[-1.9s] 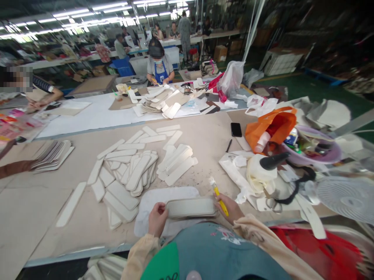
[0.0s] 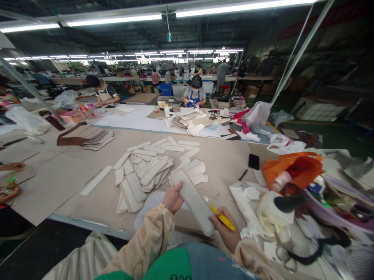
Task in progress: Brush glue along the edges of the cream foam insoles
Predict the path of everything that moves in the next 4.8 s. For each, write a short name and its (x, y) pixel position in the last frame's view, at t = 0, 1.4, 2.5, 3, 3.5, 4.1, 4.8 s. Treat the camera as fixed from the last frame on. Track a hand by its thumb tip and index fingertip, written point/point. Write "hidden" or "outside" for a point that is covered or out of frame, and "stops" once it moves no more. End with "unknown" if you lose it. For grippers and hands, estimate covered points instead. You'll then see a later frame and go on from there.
yellow-handled glue brush: (222, 218) (218, 213) (187, 215) (223, 224) (194, 217) (197, 221) (233, 230)
cream foam insole: (192, 201) (156, 162) (157, 168) stops
left hand: (184, 180)/(185, 177) (158, 161)/(159, 161) (173, 228)/(177, 208) (174, 226)/(177, 208) (172, 227)/(175, 206) (172, 226)/(175, 207) (171, 223)/(175, 206)
right hand: (211, 217)/(218, 219) (214, 213)/(215, 215) (186, 217)/(184, 217) (219, 223)/(217, 224) (193, 218)/(192, 219) (195, 223)/(193, 224) (229, 228)/(227, 228)

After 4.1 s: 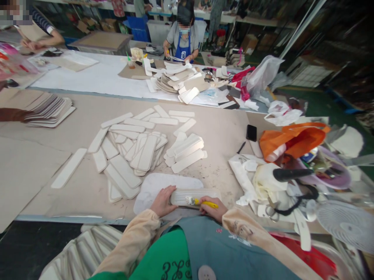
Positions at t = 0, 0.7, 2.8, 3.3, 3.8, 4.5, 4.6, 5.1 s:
yellow-handled glue brush: (203, 202) (240, 206) hidden hidden (259, 220) (231, 200) (229, 198) (223, 194)
cream foam insole: (189, 160) (189, 160) hidden hidden (212, 211) (198, 199) (197, 198) (196, 197)
right hand: (202, 206)/(199, 205) (236, 206)/(233, 205) unknown

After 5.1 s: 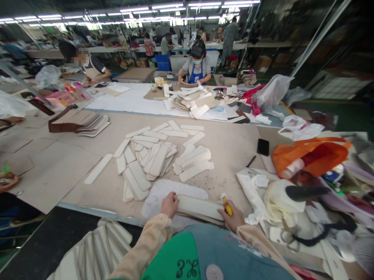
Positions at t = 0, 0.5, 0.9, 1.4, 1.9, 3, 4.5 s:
yellow-handled glue brush: (227, 206) (227, 206) (227, 205) (214, 210) (245, 211) (242, 210) (237, 214)
cream foam insole: (200, 207) (199, 207) (198, 206) (192, 204) (200, 206) (210, 187) (204, 192)
left hand: (177, 200)/(176, 195) (176, 199)/(177, 196) (177, 199)/(177, 196) (177, 199)/(177, 197) (180, 199)/(179, 199) (202, 168)/(201, 165) (195, 170)/(196, 165)
right hand: (221, 208)/(224, 208) (223, 211)/(224, 207) (223, 208)/(223, 206) (215, 214)/(212, 214) (242, 215)/(240, 209) (231, 210)/(236, 209) (225, 216)/(232, 214)

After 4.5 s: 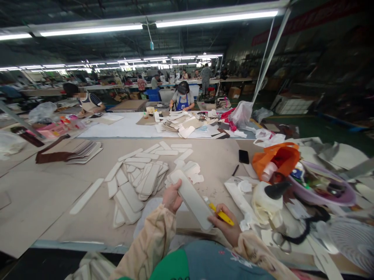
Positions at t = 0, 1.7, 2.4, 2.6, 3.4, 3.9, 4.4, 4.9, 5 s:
yellow-handled glue brush: (221, 214) hidden (214, 213) (203, 214) (194, 215) (226, 220) (185, 219) (200, 220) (207, 221)
cream foam insole: (192, 199) (149, 181) stops
left hand: (182, 179)/(183, 175) (152, 175)/(150, 174) (174, 235)/(175, 211) (175, 233)/(175, 210) (174, 231)/(175, 211) stops

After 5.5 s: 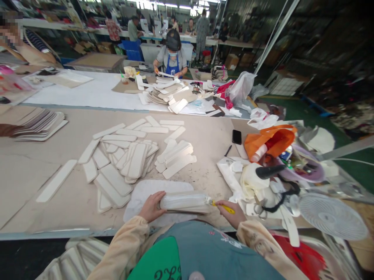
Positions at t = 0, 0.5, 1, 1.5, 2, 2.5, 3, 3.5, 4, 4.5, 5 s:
yellow-handled glue brush: (222, 206) (219, 200) (226, 207) (231, 203) (233, 207) (240, 201) (226, 192) (221, 197) (209, 193) (209, 193) (205, 194)
cream foam insole: (179, 166) (179, 166) (179, 166) (179, 166) (179, 166) (180, 162) (192, 193) (189, 202) (184, 199) stops
left hand: (164, 210)/(166, 193) (163, 211)/(165, 193) (163, 210)/(165, 192) (160, 179)/(159, 178) (166, 174)/(165, 174) (168, 170)/(168, 171) (176, 188)/(170, 188) (169, 196)/(166, 196) (162, 197)/(159, 193) (163, 197)/(162, 195) (163, 197)/(161, 196)
right hand: (218, 205)/(215, 205) (216, 200)/(212, 200) (222, 206)/(219, 207) (230, 201)/(227, 201) (229, 204)/(226, 204) (236, 199)/(234, 198) (219, 199)/(224, 196) (213, 201)/(218, 200) (204, 196)/(207, 197) (204, 196)/(206, 196) (203, 200)/(200, 199)

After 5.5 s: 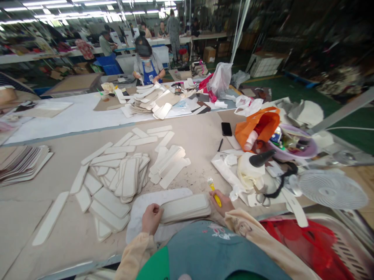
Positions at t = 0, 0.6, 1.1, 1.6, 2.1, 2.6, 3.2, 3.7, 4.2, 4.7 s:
yellow-handled glue brush: (215, 194) (200, 190) (214, 198) (217, 201) (216, 200) (214, 200) (213, 202) (212, 204) (211, 203) (208, 202)
cream foam insole: (185, 207) (178, 196) (184, 190) (188, 192) (184, 189) (183, 188) (182, 190) (183, 192) (182, 191) (181, 196)
left hand: (162, 209)/(160, 210) (165, 181)/(161, 180) (174, 182)/(174, 178) (178, 185)/(177, 180) (172, 180)/(172, 179) (171, 178)/(172, 177) (171, 178)/(172, 177) (172, 179)/(173, 178) (170, 181)/(171, 178) (156, 177)/(158, 174)
right hand: (210, 200)/(208, 195) (197, 203)/(202, 195) (204, 204)/(211, 200) (206, 208)/(214, 202) (207, 206)/(213, 202) (204, 208)/(211, 204) (203, 211)/(211, 207) (202, 215)/(210, 208) (201, 210)/(209, 206) (199, 208)/(207, 205)

